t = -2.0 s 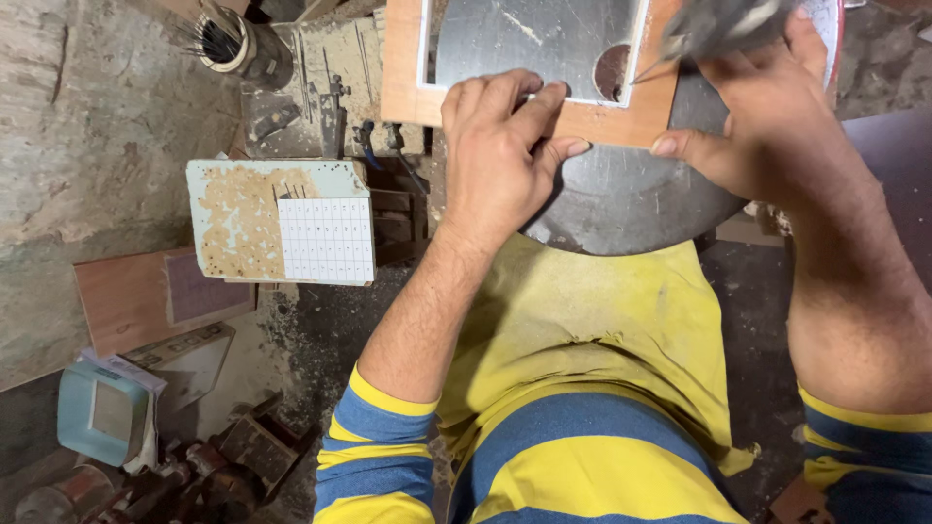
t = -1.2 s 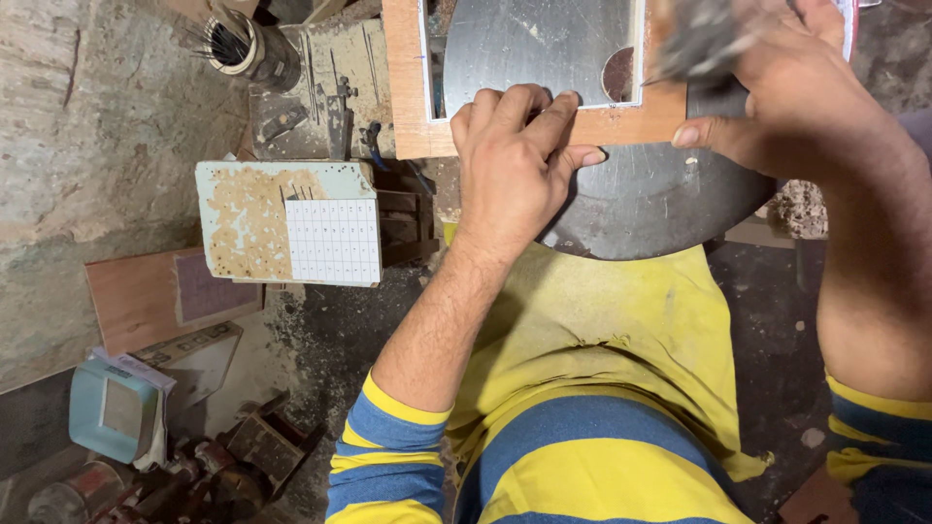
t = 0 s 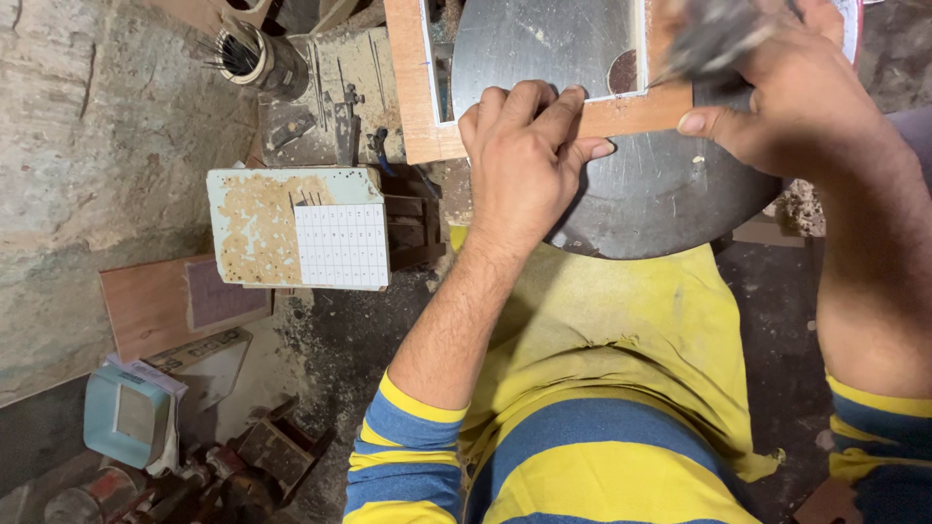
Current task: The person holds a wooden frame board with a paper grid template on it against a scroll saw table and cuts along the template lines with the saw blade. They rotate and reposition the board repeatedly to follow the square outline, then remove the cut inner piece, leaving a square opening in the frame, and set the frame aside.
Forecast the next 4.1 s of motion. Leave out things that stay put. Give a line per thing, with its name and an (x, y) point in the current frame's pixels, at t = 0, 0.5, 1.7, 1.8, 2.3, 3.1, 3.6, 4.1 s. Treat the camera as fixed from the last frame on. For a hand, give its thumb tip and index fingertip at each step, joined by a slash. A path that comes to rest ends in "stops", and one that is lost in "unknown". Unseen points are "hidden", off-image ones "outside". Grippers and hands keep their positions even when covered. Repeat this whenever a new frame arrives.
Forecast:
rectangular wooden frame with white inner edge: (536, 44) (530, 40) (492, 87) (495, 114) (523, 188) stops
left hand: (613, 150)/(580, 89) (612, 150)/(577, 91) (471, 204)/(456, 188) (497, 234)/(480, 221) (610, 343)/(607, 324) (629, 85)/(607, 50) (630, 82)/(601, 49) (631, 77)/(605, 48)
right hand: (690, 130)/(693, 59) (671, 139)/(681, 95) (632, 148)/(676, 65) (628, 146)/(675, 63) (628, 136)/(664, 39) (626, 137)/(664, 35) (627, 136)/(664, 60) (630, 178)/(688, 98)

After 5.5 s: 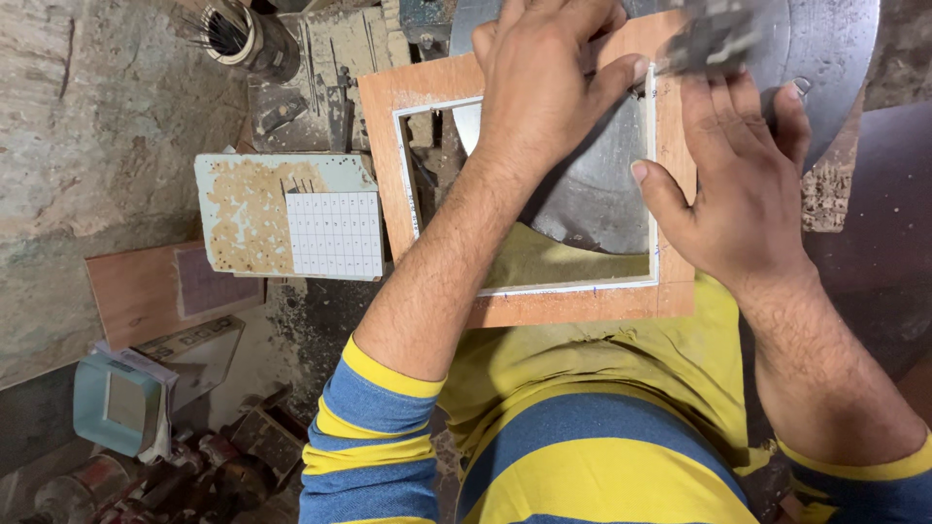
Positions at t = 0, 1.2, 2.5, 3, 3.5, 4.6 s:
rectangular wooden frame with white inner edge: (529, 180) (530, 181) (530, 183) (531, 188) (528, 189) (545, 32)
left hand: (638, 68)/(610, 33) (637, 67)/(609, 31) (636, 71)/(609, 38) (632, 79)/(609, 47) (631, 79)/(610, 45) (590, 139)/(594, 83)
right hand: (643, 169)/(697, 76) (646, 166)/(694, 76) (818, 79)/(860, 29) (783, 2)/outside unknown

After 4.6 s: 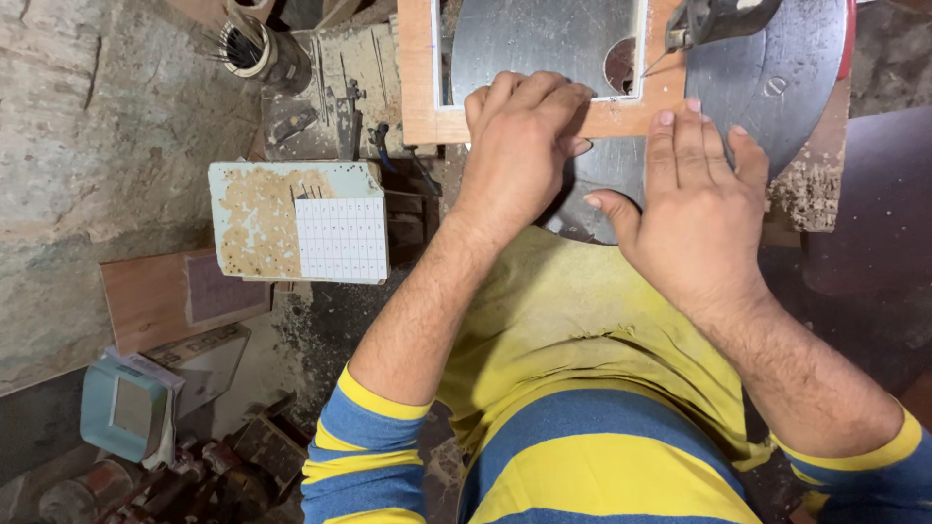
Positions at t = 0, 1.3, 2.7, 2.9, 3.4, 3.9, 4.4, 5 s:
rectangular wooden frame with white inner edge: (542, 41) (622, 72) (574, 31) (570, 31) (570, 29) (568, 30) (568, 34) (552, 40)
left hand: (586, 141)/(589, 88) (572, 222)/(574, 148) (595, 153)/(587, 72) (594, 142)/(588, 65) (591, 141)/(585, 68) (588, 140)/(584, 64) (583, 132)/(581, 57) (593, 135)/(577, 60)
right hand: (596, 198)/(672, 122) (883, 10)/outside (640, 163)/(703, 56) (643, 163)/(705, 61) (634, 160)/(699, 57) (631, 163)/(690, 55) (626, 159)/(688, 64) (638, 155)/(687, 60)

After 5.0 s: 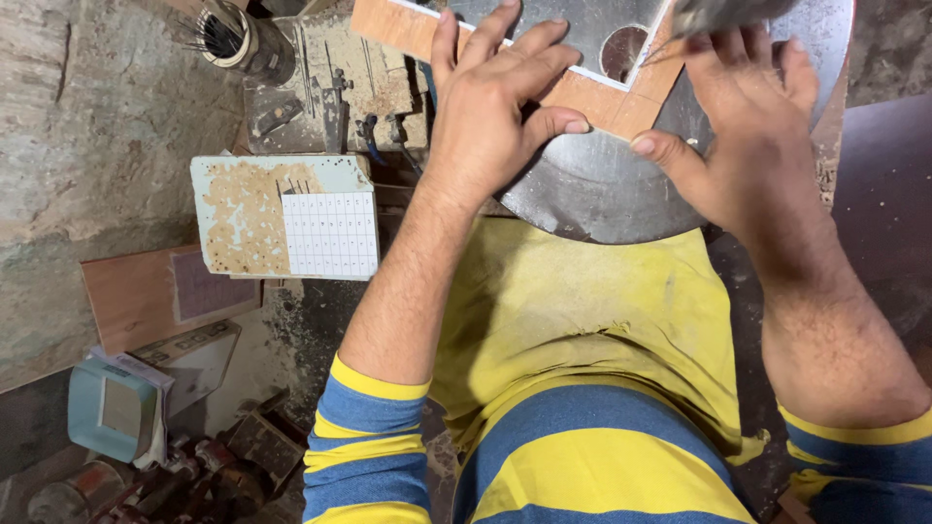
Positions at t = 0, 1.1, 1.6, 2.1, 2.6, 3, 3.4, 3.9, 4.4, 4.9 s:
rectangular wooden frame with white inner edge: (546, 29) (512, 40) (513, 39) (512, 42) (504, 32) (484, 45) (503, 129) (534, 196) (537, 192) (540, 188)
left hand: (588, 129)/(572, 51) (614, 142)/(571, 75) (615, 139)/(572, 74) (615, 132)/(571, 71) (590, 118)/(542, 38) (351, 84)/(355, 91) (420, 253)/(418, 246) (519, 327)/(510, 329) (521, 323)/(511, 326) (527, 320)/(516, 322)
right hand: (634, 149)/(685, 51) (681, 129)/(687, 54) (681, 121)/(693, 44) (676, 115)/(692, 55) (670, 100)/(671, 69) (670, 92)/(663, 57) (693, 76)/(677, 48) (704, 66)/(700, 63) (713, 65)/(700, 59) (710, 50)/(698, 41)

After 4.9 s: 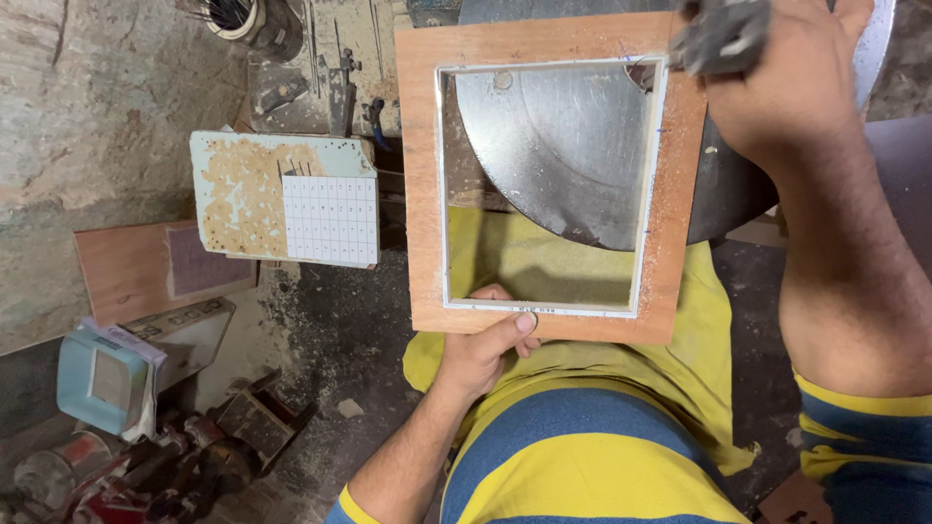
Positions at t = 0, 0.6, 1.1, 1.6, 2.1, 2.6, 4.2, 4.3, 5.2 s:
rectangular wooden frame with white inner edge: (548, 186) (550, 184) (539, 192) (523, 157) (503, 55) (518, 42) (686, 44) (707, 40) (659, 43)
left hand: (525, 319)/(514, 320) (528, 317)/(515, 316) (536, 370)/(531, 365) (663, 257)/(627, 146) (540, 174)/(565, 98) (576, 160)/(599, 77) (556, 180)/(515, 80) (593, 191)/(543, 80) (630, 148)/(612, 38)
right hand: (733, 55)/(722, 45) (734, 53)/(720, 40) (731, 64)/(708, 51) (723, 70)/(707, 35) (689, 90)/(688, 37) (674, 117)/(686, 50) (835, 121)/(902, 30) (843, 112)/(925, 24) (630, 174)/(746, 72)

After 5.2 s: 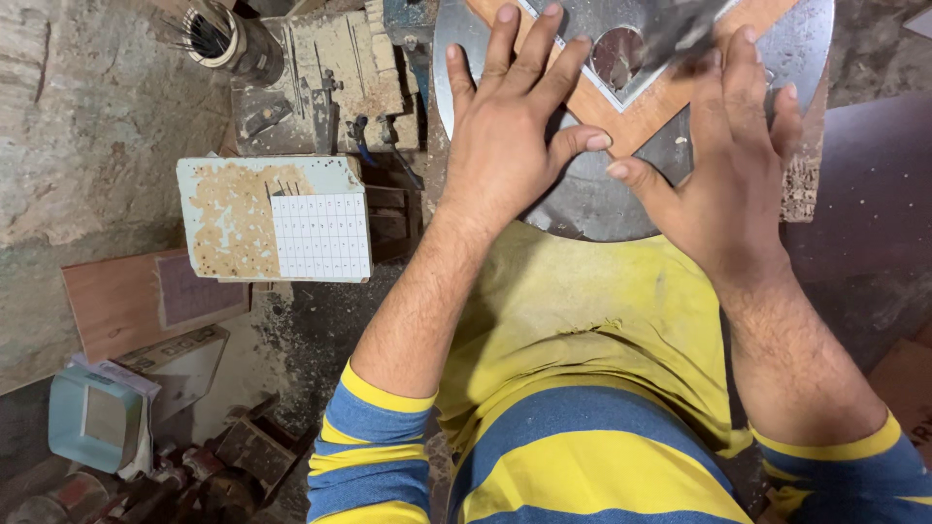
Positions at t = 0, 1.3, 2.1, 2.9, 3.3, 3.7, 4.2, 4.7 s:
rectangular wooden frame with white inner edge: (626, 44) (611, 40) (532, 41) (523, 46) stops
left hand: (608, 144)/(582, 41) (598, 125)/(571, 23) (586, 125)/(554, 55) (604, 139)/(580, 78) (604, 134)/(580, 76) (603, 131)/(579, 74) stops
right hand: (610, 169)/(710, 65) (605, 152)/(686, 44) (647, 152)/(666, 70) (667, 134)/(674, 36) (671, 123)/(681, 38) (670, 120)/(677, 53) (668, 114)/(681, 42) (653, 129)/(670, 76)

